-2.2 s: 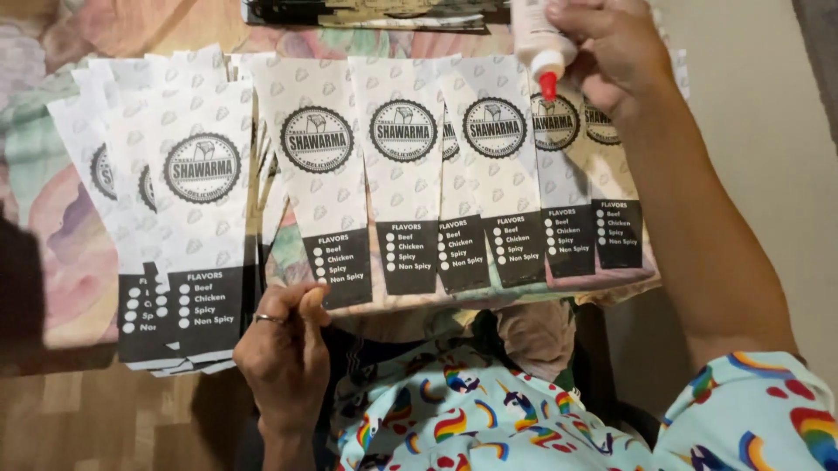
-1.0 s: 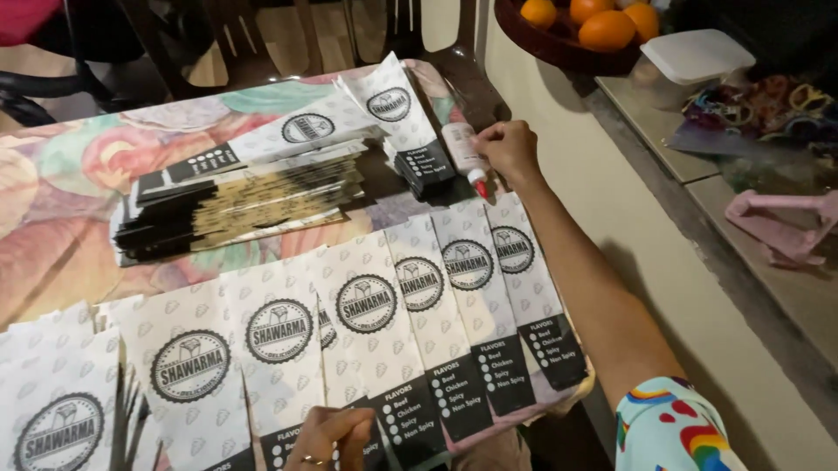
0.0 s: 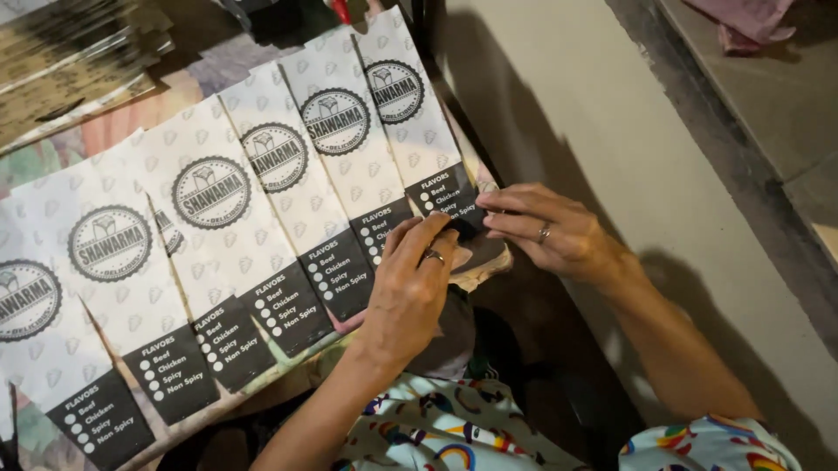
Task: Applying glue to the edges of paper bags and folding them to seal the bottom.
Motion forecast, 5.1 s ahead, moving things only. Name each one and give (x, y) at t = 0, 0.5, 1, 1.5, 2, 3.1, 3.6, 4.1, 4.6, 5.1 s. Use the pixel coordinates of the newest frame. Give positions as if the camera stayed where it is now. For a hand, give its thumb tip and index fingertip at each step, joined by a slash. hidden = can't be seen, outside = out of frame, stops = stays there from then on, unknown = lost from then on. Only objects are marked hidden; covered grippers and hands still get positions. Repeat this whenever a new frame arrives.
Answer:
pale pink wiping cloth: (448, 338) (448, 338) (448, 338) (448, 338) (448, 338) (439, 335) (433, 347) (430, 345) (427, 351) (409, 367)
left hand: (454, 243)/(451, 240) (459, 243)/(452, 235) (455, 245)/(453, 252) (450, 242)/(444, 255) (466, 236)/(443, 240) (425, 352)/(424, 320) (407, 348)/(411, 310) (396, 359)/(408, 344) (414, 356)/(420, 336) (393, 338)/(396, 346)
right hand: (482, 229)/(482, 223) (491, 227)/(486, 228) (487, 225)/(486, 222) (464, 225)/(493, 206) (476, 216)/(491, 205) (440, 340)/(438, 325) (453, 345)/(438, 318) (449, 351)/(442, 346) (437, 357)/(438, 340) (428, 283)/(422, 276)

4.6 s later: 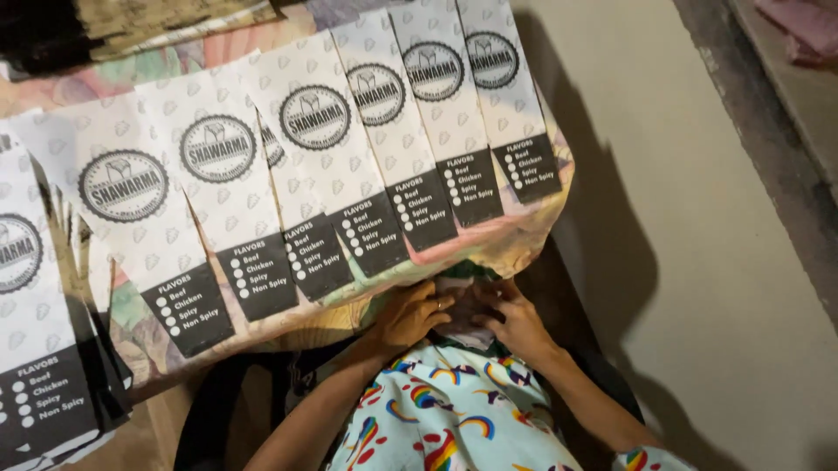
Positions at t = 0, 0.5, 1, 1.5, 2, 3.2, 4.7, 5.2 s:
pale pink wiping cloth: (463, 311) (487, 287) (487, 287) (487, 287) (487, 287) (487, 287) (487, 287) (464, 299)
left hand: (449, 316)/(456, 299) (477, 258)/(475, 270) (476, 212)/(466, 209) (485, 217)/(472, 225) (489, 221)/(479, 210) (477, 204)/(463, 221) (463, 217)/(460, 194) (456, 318)/(432, 278)
right hand: (476, 315)/(478, 300) (516, 214)/(514, 205) (498, 200)/(501, 194) (511, 208)/(507, 198) (504, 212)/(502, 203) (503, 202)/(508, 202) (502, 181)/(501, 176) (467, 299)/(487, 288)

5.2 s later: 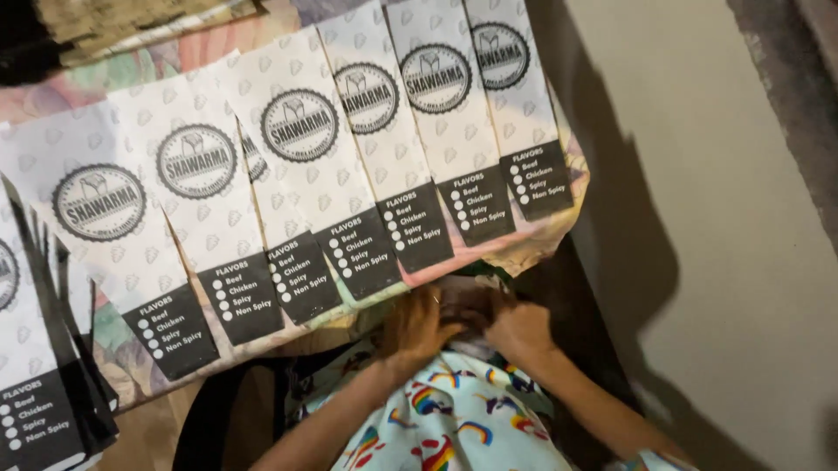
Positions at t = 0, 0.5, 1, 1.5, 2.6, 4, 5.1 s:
left hand: (459, 330)/(434, 287) (438, 314)/(441, 303) (481, 305)/(458, 309) (459, 232)/(456, 245) (464, 310)/(463, 300) (404, 262)/(399, 265) (405, 252)/(397, 268)
right hand: (470, 311)/(493, 298) (495, 327)/(486, 305) (527, 242)/(520, 231) (490, 220)/(490, 218) (491, 318)/(489, 314) (439, 258)/(435, 248) (436, 245)/(446, 245)

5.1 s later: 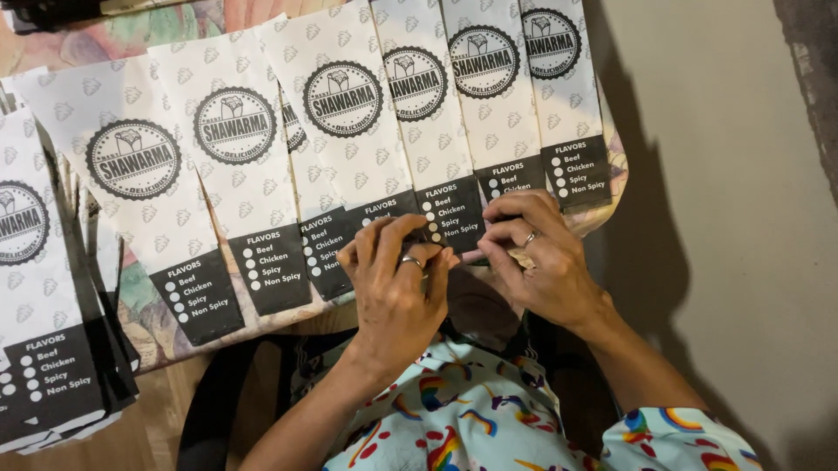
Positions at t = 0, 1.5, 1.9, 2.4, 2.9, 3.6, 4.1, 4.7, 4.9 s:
left hand: (445, 243)/(435, 258) (430, 246)/(436, 229) (370, 281)/(371, 259) (364, 280)/(363, 275) (377, 284)/(372, 278) (375, 281)/(371, 271) (369, 265)/(360, 276) (374, 265)/(358, 267) (387, 262)/(359, 260)
right hand: (477, 238)/(487, 239) (477, 237)/(471, 225) (400, 270)/(396, 259) (393, 275)/(393, 265) (401, 279)/(403, 268) (399, 277)/(404, 266) (398, 258)/(409, 259) (396, 256)/(394, 249) (395, 256)/(391, 245)

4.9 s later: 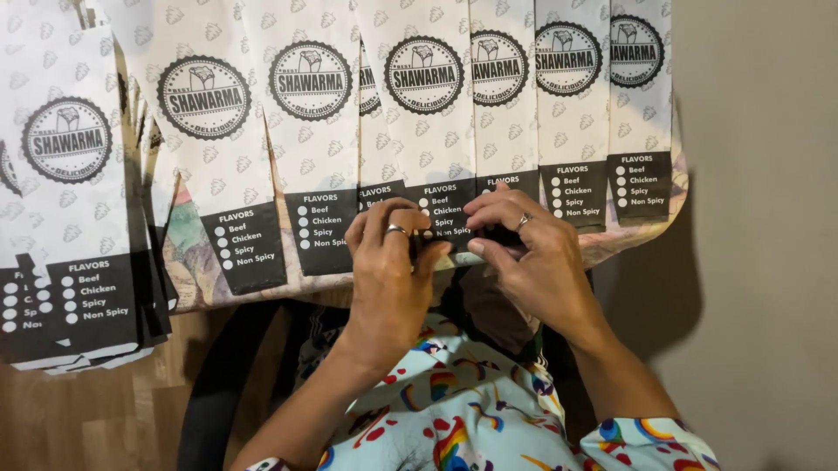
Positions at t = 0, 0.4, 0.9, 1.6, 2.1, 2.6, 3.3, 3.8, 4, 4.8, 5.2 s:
shawarma paper bag: (373, 141) (373, 141) (373, 141) (377, 140) (377, 139) (381, 145) (383, 148) (387, 146) stops
left hand: (450, 243)/(426, 235) (433, 239)/(425, 236) (365, 268)/(359, 258) (363, 264)/(368, 263) (364, 264)/(361, 260) (360, 266)/(364, 266) (368, 251)/(359, 266) (386, 248)/(358, 247) (375, 250)/(351, 246) (361, 252)/(347, 243) (353, 255)/(360, 247)
right hand: (466, 236)/(467, 225) (448, 240)/(463, 224) (418, 251)/(412, 242) (398, 261)/(393, 253) (401, 260)/(397, 257) (400, 254)/(408, 258) (388, 255)/(386, 245) (405, 252)/(388, 246) (407, 250)/(388, 243) (394, 249)/(388, 251) (396, 250)/(390, 242)

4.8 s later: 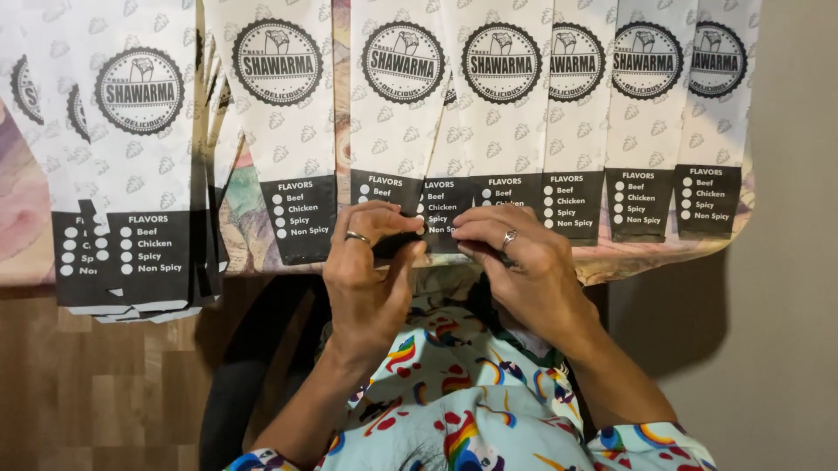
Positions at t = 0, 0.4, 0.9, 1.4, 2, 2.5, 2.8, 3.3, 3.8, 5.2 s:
pale pink wiping cloth: hidden hidden (577, 299) (532, 304) (539, 307) (536, 303) (531, 312) (516, 313) hidden hidden
left hand: (422, 234)/(412, 224) (413, 237)/(424, 229) (550, 337)/(535, 310) (511, 303)/(506, 301) (508, 300)/(520, 293) (534, 291)/(524, 289) (528, 301)/(512, 291) (452, 322)/(445, 324) (328, 253)/(342, 221) (346, 263)/(342, 243)
right hand: (455, 235)/(450, 236) (457, 236)/(453, 227) (587, 300)/(592, 300) (554, 320)/(552, 303) (548, 302)/(555, 282) (552, 288)/(562, 285) (548, 285)/(551, 284) (520, 292)/(530, 297) (383, 262)/(374, 235) (392, 257)/(382, 240)

